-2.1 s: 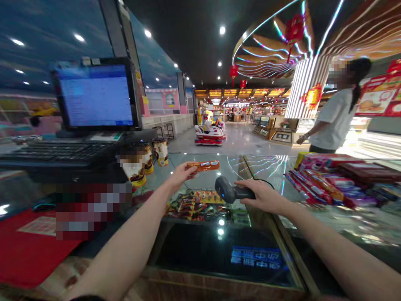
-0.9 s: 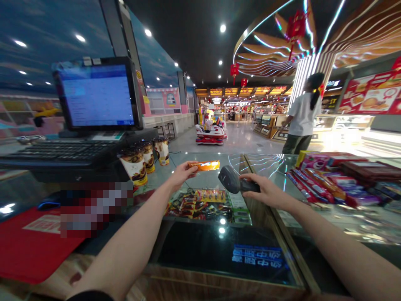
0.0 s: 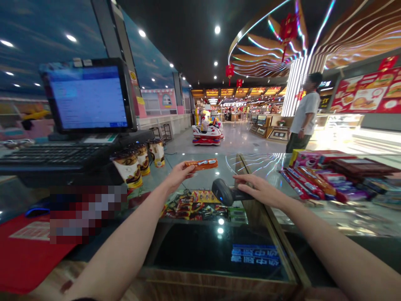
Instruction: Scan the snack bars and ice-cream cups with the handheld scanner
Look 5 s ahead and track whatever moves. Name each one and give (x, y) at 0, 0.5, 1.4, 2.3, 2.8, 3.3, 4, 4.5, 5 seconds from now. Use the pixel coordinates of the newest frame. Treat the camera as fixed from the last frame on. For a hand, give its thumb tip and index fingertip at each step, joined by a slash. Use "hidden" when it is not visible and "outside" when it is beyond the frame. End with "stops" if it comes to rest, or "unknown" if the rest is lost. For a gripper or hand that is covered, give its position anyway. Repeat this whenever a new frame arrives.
orange and yellow snack bar: (202, 165) (213, 164) (247, 153) (311, 165) (307, 170) (304, 172) (307, 173) (307, 172) (308, 179)
left hand: (197, 166)/(196, 164) (207, 165)/(206, 162) (233, 150)/(231, 143) (291, 160)/(292, 154) (291, 164)/(293, 158) (287, 167)/(293, 162) (290, 170)/(298, 164) (285, 167)/(292, 161) (249, 162)/(257, 158)
right hand: (239, 186)/(232, 178) (235, 174)/(230, 161) (259, 170)/(254, 156) (330, 191)/(316, 174) (327, 197)/(308, 179) (321, 192)/(309, 180) (322, 192)/(307, 180) (321, 187)/(308, 176) (291, 183)/(279, 172)

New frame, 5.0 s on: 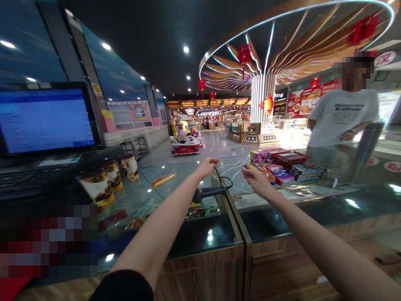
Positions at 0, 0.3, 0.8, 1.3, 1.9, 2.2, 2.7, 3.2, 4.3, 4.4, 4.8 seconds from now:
orange and yellow snack bar: (164, 180) (164, 180) (170, 180) (168, 182) (172, 184) (174, 183) (176, 183) (176, 183) (180, 180) stops
black handheld barcode scanner: (206, 193) (206, 193) (206, 193) (206, 193) (206, 193) (206, 193) (197, 195) (197, 194) (197, 183) (197, 183) (197, 193)
left hand: (215, 167)/(221, 162) (193, 173)/(198, 168) (168, 181)/(171, 176) (159, 186)/(158, 179) (166, 190)/(166, 183) (166, 193)/(170, 181) (173, 188)/(173, 182) (171, 187)/(171, 181) stops
right hand: (247, 179)/(239, 171) (233, 178)/(227, 171) (220, 178)/(212, 172) (212, 180)/(206, 178) (212, 182)/(207, 180) (208, 187)/(204, 184) (209, 201)/(203, 187) (209, 202)/(201, 191) (207, 192)/(204, 183) (207, 192)/(204, 183) (209, 201)/(203, 190)

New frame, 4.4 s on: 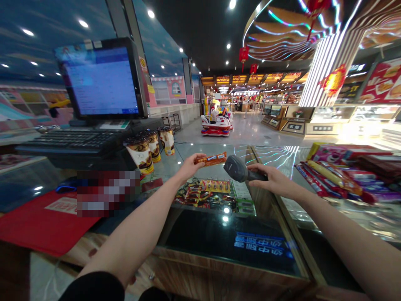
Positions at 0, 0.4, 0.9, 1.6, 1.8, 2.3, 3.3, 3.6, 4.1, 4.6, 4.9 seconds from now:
orange and yellow snack bar: (212, 159) (211, 159) (212, 157) (219, 156) (218, 155) (232, 146) (335, 158) (327, 162) (325, 164) (325, 165) (332, 166)
black handheld barcode scanner: (241, 171) (239, 182) (239, 183) (240, 177) stops
left hand: (205, 164)/(206, 157) (205, 164)/(206, 157) (206, 162)/(207, 157) (212, 161)/(213, 156) (212, 158)/(209, 152) (226, 145)/(216, 139) (322, 142)/(315, 135) (323, 138)/(317, 138) (322, 141)/(315, 142) (320, 144)/(316, 145) (313, 142)/(311, 144)
right hand: (249, 183)/(244, 171) (249, 193)/(241, 178) (250, 172)/(243, 166) (230, 158)/(230, 151) (230, 157)/(231, 154) (247, 152)/(250, 150) (373, 172)/(361, 167) (363, 182)/(344, 172) (362, 184)/(340, 173) (360, 184)/(345, 174) (362, 183)/(347, 175)

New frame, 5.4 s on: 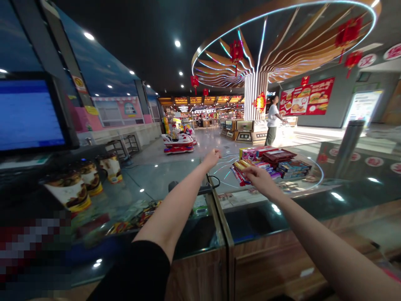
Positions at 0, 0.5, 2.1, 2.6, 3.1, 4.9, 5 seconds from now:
white and yellow ice-cream cup with brown lid: (69, 191) (69, 191) (77, 193) (75, 190) (91, 183) (125, 178) (132, 175)
left hand: (220, 153)/(221, 153) (190, 158)/(192, 160) (83, 194)/(73, 192) (85, 191)/(40, 200) (97, 191)/(66, 191) unknown
right hand: (246, 174)/(241, 173) (226, 175)/(220, 173) (208, 176)/(206, 175) (209, 177)/(206, 175) (183, 167)/(179, 165) (138, 176)/(130, 168) (141, 172)/(136, 165)

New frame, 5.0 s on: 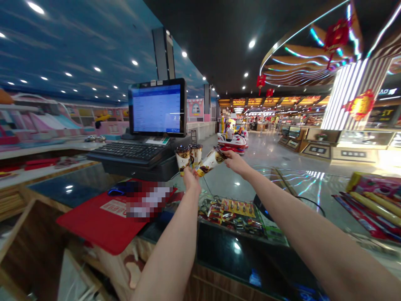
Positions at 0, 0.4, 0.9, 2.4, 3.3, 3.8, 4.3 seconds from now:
black handheld barcode scanner: (263, 206) (263, 206) (263, 206) (263, 206) (271, 191) stops
white and yellow ice-cream cup with brown lid: (210, 161) (239, 163) (263, 170) (266, 180) (259, 175) stops
left hand: (190, 166)/(196, 163) (214, 163)/(217, 162) (238, 166)/(240, 165) (249, 189)/(250, 176) (245, 181)/(242, 167) stops
right hand: (225, 162)/(221, 154) (254, 157)/(258, 160) (281, 169)/(284, 173) (289, 183)/(285, 175) (282, 207)/(273, 193) (285, 204)/(274, 191) (284, 204)/(275, 192)

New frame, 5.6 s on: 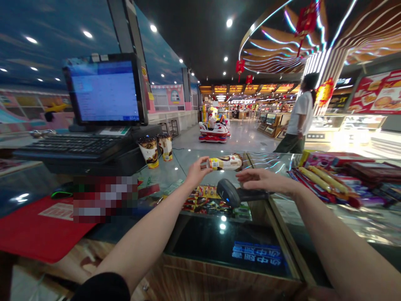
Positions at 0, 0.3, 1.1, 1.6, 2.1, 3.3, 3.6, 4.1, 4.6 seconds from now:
white and yellow ice-cream cup with brown lid: (226, 162) (227, 164) (227, 160) (245, 150) (258, 151) (282, 152) (289, 152) (296, 152) (297, 150)
left hand: (213, 171)/(210, 158) (213, 174)/(211, 161) (216, 167)/(212, 161) (235, 158)/(232, 153) (248, 170)/(249, 159) (248, 158)/(251, 148) (241, 163)/(244, 156) (234, 168)/(238, 162) (232, 168)/(236, 162)
right hand: (243, 187)/(235, 178) (243, 169)/(238, 162) (242, 163)/(239, 157) (259, 148)/(256, 139) (262, 145)/(261, 138) (285, 144)/(281, 139) (292, 144)/(289, 139) (298, 144)/(296, 138) (303, 144)/(300, 136)

